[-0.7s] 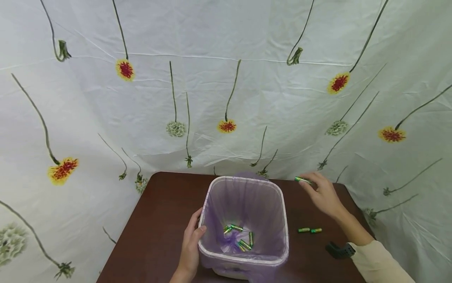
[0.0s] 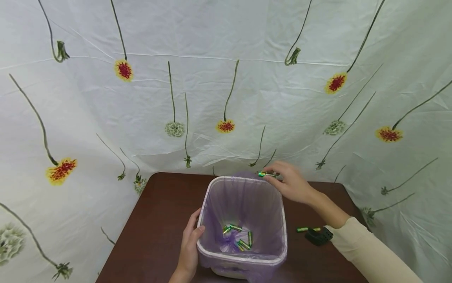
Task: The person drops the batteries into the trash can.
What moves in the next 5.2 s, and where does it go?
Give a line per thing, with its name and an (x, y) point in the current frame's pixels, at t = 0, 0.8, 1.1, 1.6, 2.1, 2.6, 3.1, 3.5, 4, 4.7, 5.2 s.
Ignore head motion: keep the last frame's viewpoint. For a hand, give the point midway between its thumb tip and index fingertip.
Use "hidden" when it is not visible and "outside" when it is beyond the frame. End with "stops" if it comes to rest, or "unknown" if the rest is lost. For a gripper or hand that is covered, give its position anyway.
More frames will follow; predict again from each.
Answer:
green and gold battery: (266, 175) (238, 205) hidden hidden hidden hidden hidden hidden hidden hidden hidden
right hand: (253, 176) (235, 175) (241, 175) (252, 178) (265, 179) (284, 183) (304, 196) (307, 208) (304, 230) (308, 232) (310, 229)

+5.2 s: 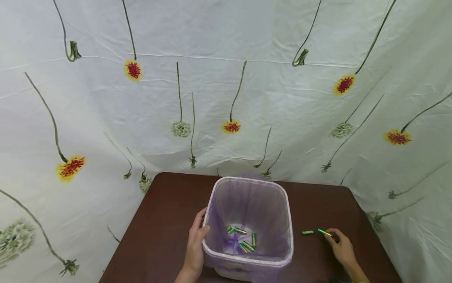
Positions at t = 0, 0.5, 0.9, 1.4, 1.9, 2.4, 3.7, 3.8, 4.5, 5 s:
green and gold battery: (324, 233) (327, 225) (326, 218) (321, 204) (306, 192) (290, 182) (244, 238) stops
right hand: (316, 233) (319, 225) (317, 218) (312, 204) (298, 192) (282, 184) (266, 179) (269, 180) (292, 187) (303, 193)

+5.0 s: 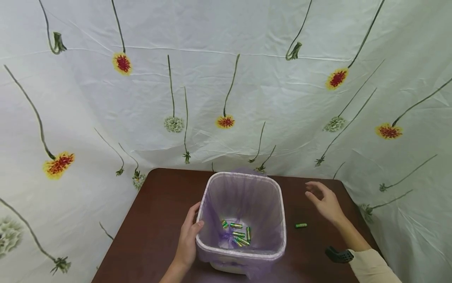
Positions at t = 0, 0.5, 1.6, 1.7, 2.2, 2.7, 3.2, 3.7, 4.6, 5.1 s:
green and gold battery: (301, 226) (301, 226) (301, 226) (301, 226) (301, 225) (299, 222) (302, 219) (306, 217) (309, 207) (308, 202)
right hand: (296, 188) (299, 197) (294, 214) (294, 216) (290, 222) (290, 224) (293, 220) (298, 217) (300, 208) (299, 202)

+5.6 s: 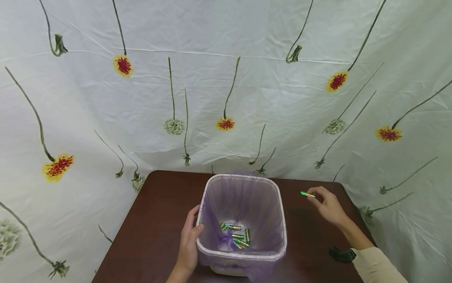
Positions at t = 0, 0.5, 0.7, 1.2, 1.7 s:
green and gold battery: (308, 194) (306, 187) (303, 184) (290, 176) hidden
right hand: (298, 195) (297, 188) (294, 184) (280, 178) unknown

